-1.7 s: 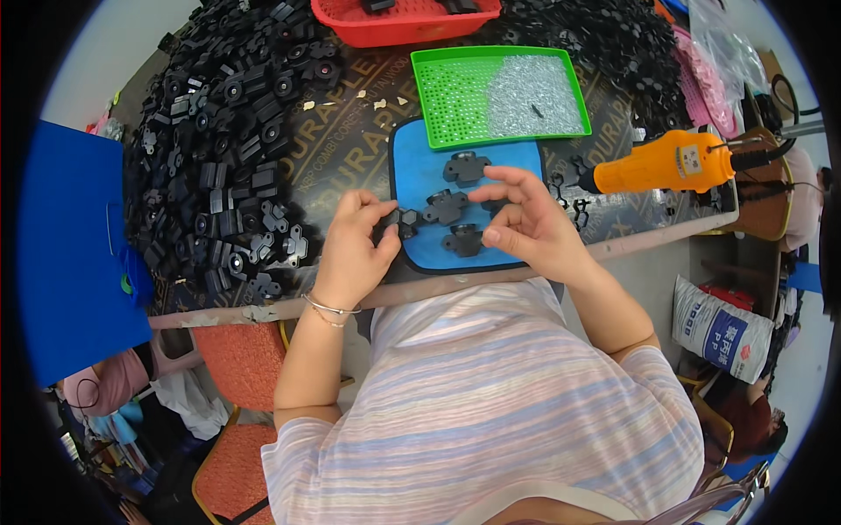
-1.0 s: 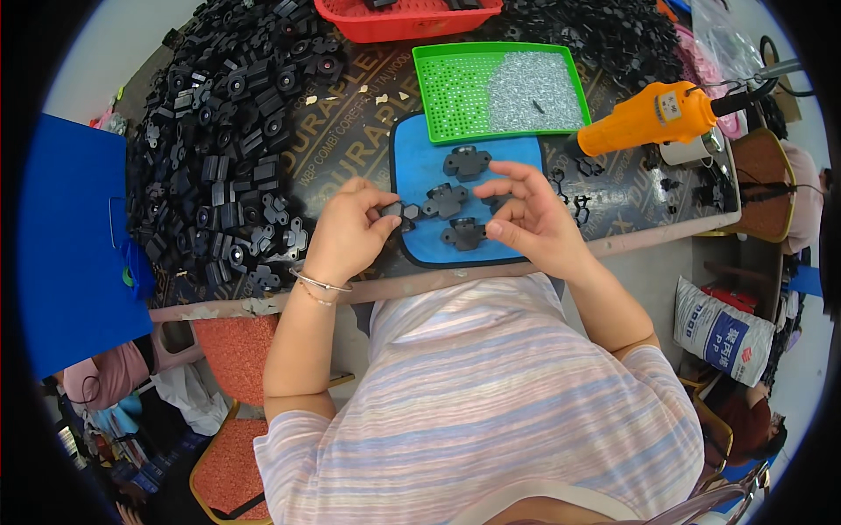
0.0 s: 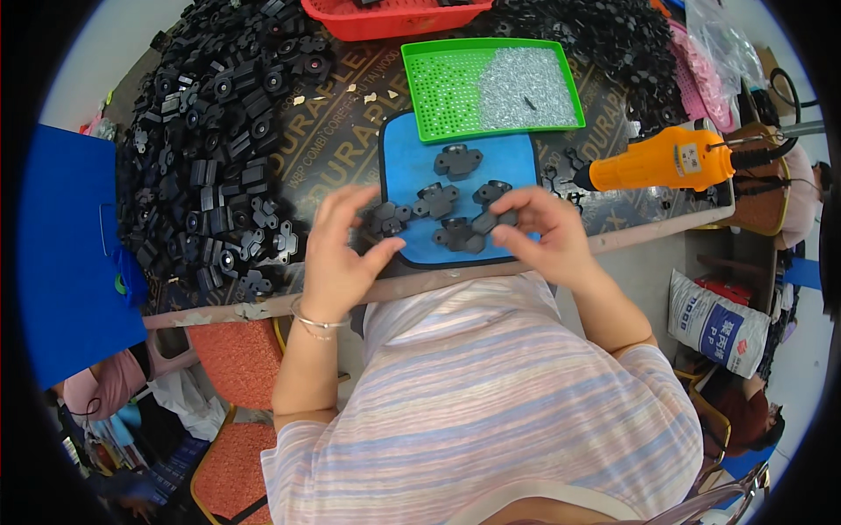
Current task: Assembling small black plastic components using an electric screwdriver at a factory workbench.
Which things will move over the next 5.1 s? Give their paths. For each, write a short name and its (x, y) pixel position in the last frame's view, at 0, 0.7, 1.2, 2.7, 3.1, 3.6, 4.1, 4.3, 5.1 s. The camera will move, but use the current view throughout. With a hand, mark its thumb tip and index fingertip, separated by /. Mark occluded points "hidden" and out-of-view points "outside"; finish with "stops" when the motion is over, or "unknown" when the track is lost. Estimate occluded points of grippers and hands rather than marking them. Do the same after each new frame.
black plastic component: (385, 220) (402, 230) (411, 212) hidden (398, 156) stops
black plastic component: hidden hidden hidden hidden hidden (298, 234) (378, 225) (428, 219) (427, 210)
flat black cover plate: (484, 223) (444, 202) (443, 205) hidden hidden hidden hidden hidden hidden
flat black cover plate: hidden hidden hidden hidden hidden (593, 201) (575, 219) (564, 227) (434, 194)
left hand: (402, 245)/(383, 192) (398, 252)/(386, 208) (409, 240)/(389, 196) (398, 188)/(417, 134) (319, 253)/(290, 233) (310, 244)/(288, 220) (380, 230)/(377, 182) (433, 256)/(429, 181) (472, 240)/(428, 184)
right hand: (492, 237)/(490, 211) (463, 212)/(453, 184) (457, 214)/(444, 171) (482, 212)/(501, 142) (528, 233)/(529, 205) (583, 211)/(587, 197) (580, 221)/(586, 202) (570, 232)/(569, 213) (460, 228)/(451, 201)

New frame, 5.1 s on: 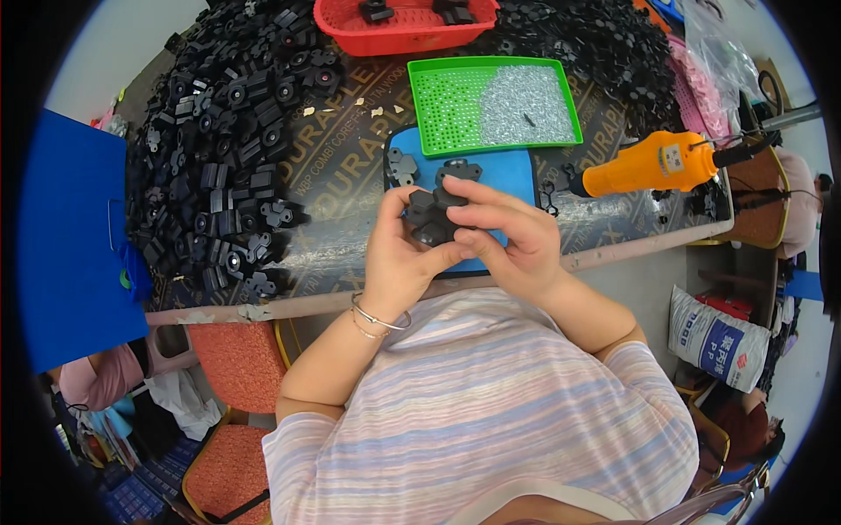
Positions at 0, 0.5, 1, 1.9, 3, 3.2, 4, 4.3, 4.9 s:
orange electric screwdriver: (648, 164) (648, 164) (648, 164) (648, 164) (645, 125) (643, 102) (527, 60) (522, 59) (535, 46)
black plastic component: (428, 219) (430, 213) (430, 213) (431, 224) (408, 239) (400, 233) stops
left hand: (470, 249)/(430, 195) (450, 242)/(425, 193) (450, 245)/(427, 195) (442, 241)/(431, 203) (412, 257)/(394, 224) (411, 256)/(390, 217) (413, 192)/(404, 154) (422, 196)/(405, 161) (425, 197)/(411, 163)
right hand: (458, 236)/(450, 210) (468, 229)/(450, 208) (472, 211)/(452, 195) (446, 259)/(439, 210) (581, 144)/(598, 92) (592, 109)/(603, 71) (475, 80)/(486, 60) (473, 80)/(485, 59) (489, 75)/(494, 52)

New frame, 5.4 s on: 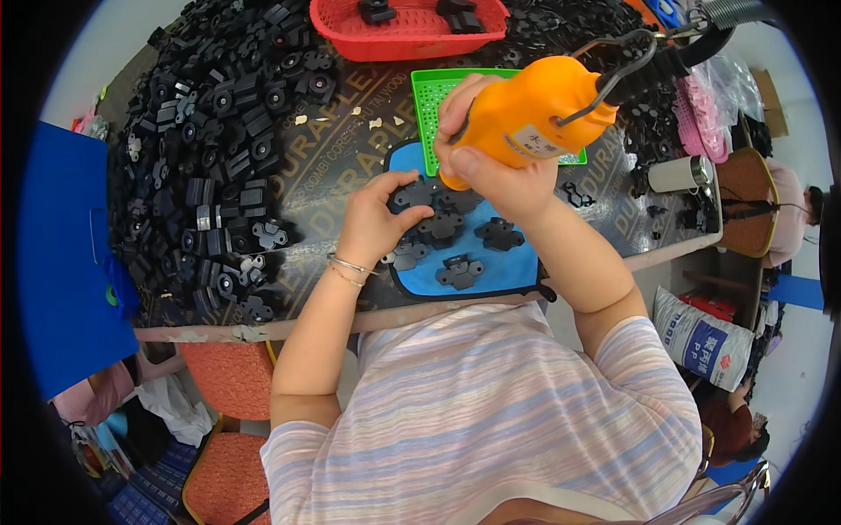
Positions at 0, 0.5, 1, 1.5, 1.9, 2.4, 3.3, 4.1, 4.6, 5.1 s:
orange electric screwdriver: (523, 121) (477, 121) (569, 101) (495, 107) (492, 107) (538, 101) (407, 144) (549, 102) (550, 108) (551, 111)
black plastic component: (414, 196) (414, 197) (413, 196) (414, 194) (415, 193) (415, 194) hidden (391, 169) stops
left hand: (428, 215)/(413, 179) (430, 216)/(415, 180) (428, 214)/(411, 178) (430, 213)/(412, 178) (429, 213)/(414, 178) (431, 213)/(414, 177) (428, 199)/(412, 174) (457, 218)/(438, 187) (466, 221)/(444, 194) (472, 222)/(451, 194)
right hand: (449, 159)/(453, 118) (419, 174)/(420, 144) (473, 135)/(471, 92) (437, 137)/(441, 111) (435, 138)/(439, 113) (466, 139)/(462, 104) (368, 203)/(361, 167) (487, 122)/(489, 97) (485, 125)/(492, 106) (485, 126)/(492, 107)

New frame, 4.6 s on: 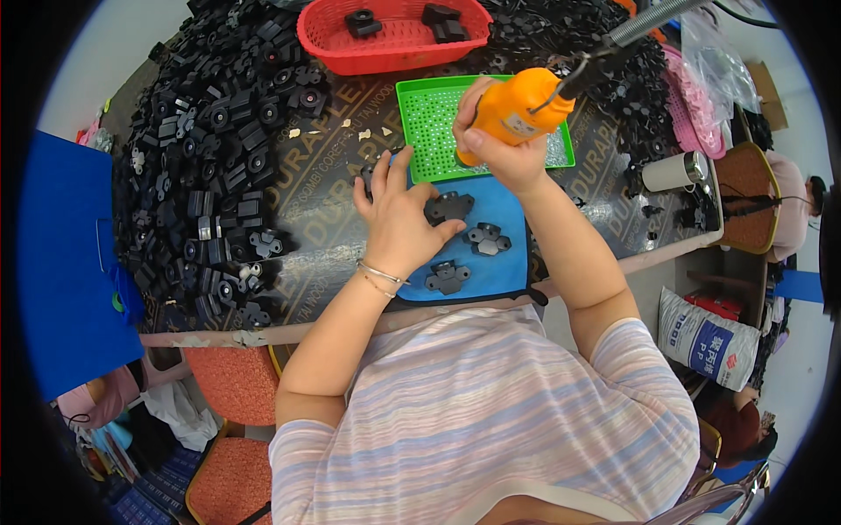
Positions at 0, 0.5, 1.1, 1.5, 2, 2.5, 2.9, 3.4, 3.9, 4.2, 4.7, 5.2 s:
orange electric screwdriver: (516, 112) (515, 113) (579, 118) (572, 160) (537, 171) (550, 110) (516, 104) (565, 110) (492, 158) (470, 163) (604, 145) (614, 154)
black plastic component: (449, 207) (454, 209) (452, 208) (452, 209) (448, 210) (453, 209) (453, 212) (454, 210) (436, 215) (440, 216) (448, 217) (389, 210)
left hand: (455, 228)/(433, 201) (460, 228)/(439, 201) (464, 224)/(447, 197) (463, 224)/(448, 198) (462, 225)/(446, 199) (463, 224)/(445, 199) (469, 233)/(447, 194) (462, 229)/(446, 196) (460, 221)/(449, 198) (455, 213)/(447, 188) (457, 236)/(441, 204) (391, 224)/(380, 194)
right hand: (461, 133)/(468, 113) (461, 133)/(467, 114) (521, 141)/(513, 112) (506, 194)/(504, 159) (475, 212)/(479, 188) (491, 137)/(492, 105) (462, 121)/(469, 100) (499, 132)/(497, 107) (434, 209)/(438, 186) (421, 226)/(412, 178) (568, 192)/(543, 143) (596, 179)/(578, 139)

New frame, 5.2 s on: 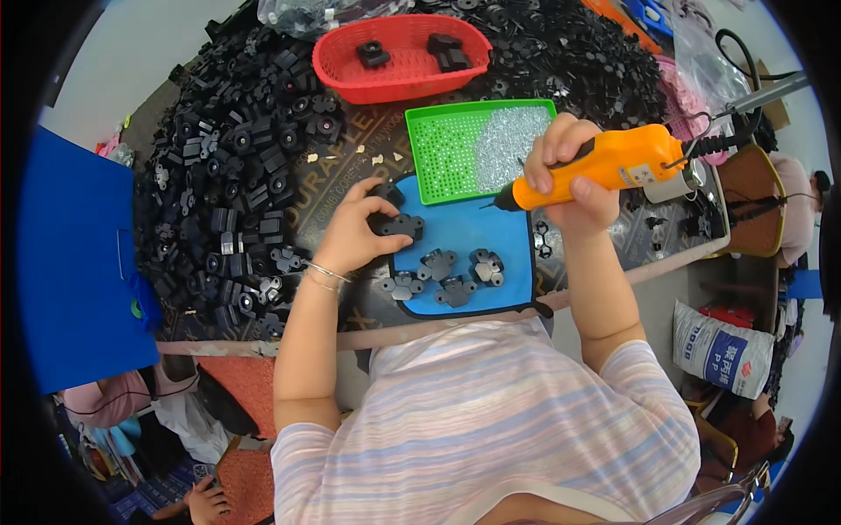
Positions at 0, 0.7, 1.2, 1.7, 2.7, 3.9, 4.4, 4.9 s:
orange electric screwdriver: (598, 165) (566, 144) (515, 123) (525, 121) (496, 177) (501, 130) (479, 178) (443, 198)
black plastic component: (388, 196) (447, 37) (447, 37) (447, 37) hidden hidden hidden hidden
black plastic component: (401, 228) (418, 55) stops
black plastic component: (438, 264) (435, 264) (436, 235) (436, 236) (436, 238) (437, 235) (428, 241) (435, 238)
left hand: (403, 242)/(392, 214) (437, 280)/(430, 238) (439, 250)/(436, 220) (441, 253)/(434, 218) (439, 257)/(436, 224) (442, 253)/(434, 221) (444, 248)/(436, 221) (445, 237)/(436, 224)
right hand: (582, 189)/(565, 154) (525, 160)/(522, 132) (467, 135)/(476, 119) (477, 136)/(483, 117) (444, 221)/(446, 197) (454, 155)/(456, 135) (417, 234)/(414, 203) (399, 252)/(398, 225)

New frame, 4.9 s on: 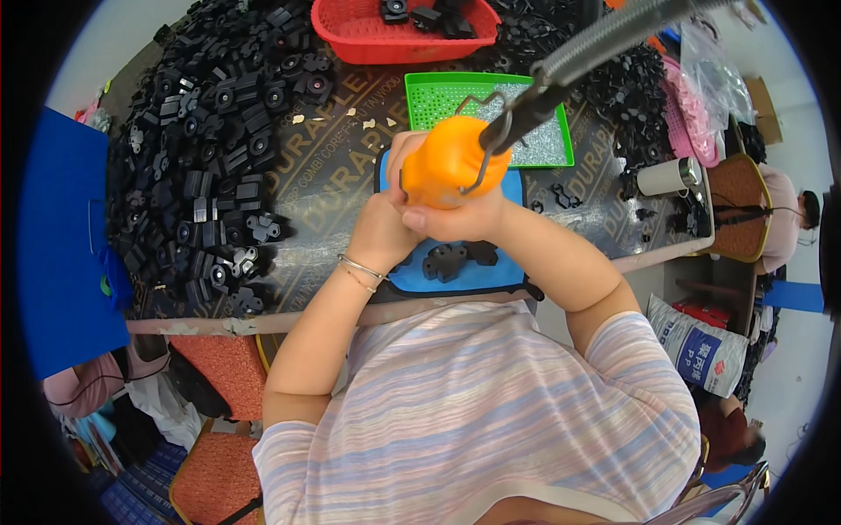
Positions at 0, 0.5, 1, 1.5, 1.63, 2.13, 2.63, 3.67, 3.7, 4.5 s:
orange electric screwdriver: (452, 164) (544, 89) (523, 84) (545, 82) (560, 104) (506, 146) (500, 168) (492, 97) (492, 96) (434, 156)
black plastic component: (427, 211) (435, 207) (457, 204) stops
left hand: (436, 211)/(427, 197) (433, 226)/(427, 191) (423, 246)/(411, 197) (410, 241)/(399, 201) (419, 234)/(409, 196) stops
right hand: (398, 222)/(398, 192) (494, 105)/(494, 83) (473, 94)/(477, 76) (497, 92)/(496, 71) (510, 134)/(491, 103) (436, 199)/(435, 163) (426, 222)/(422, 158) (438, 119)/(441, 99) (438, 120)/(440, 100) (375, 214)/(376, 187)

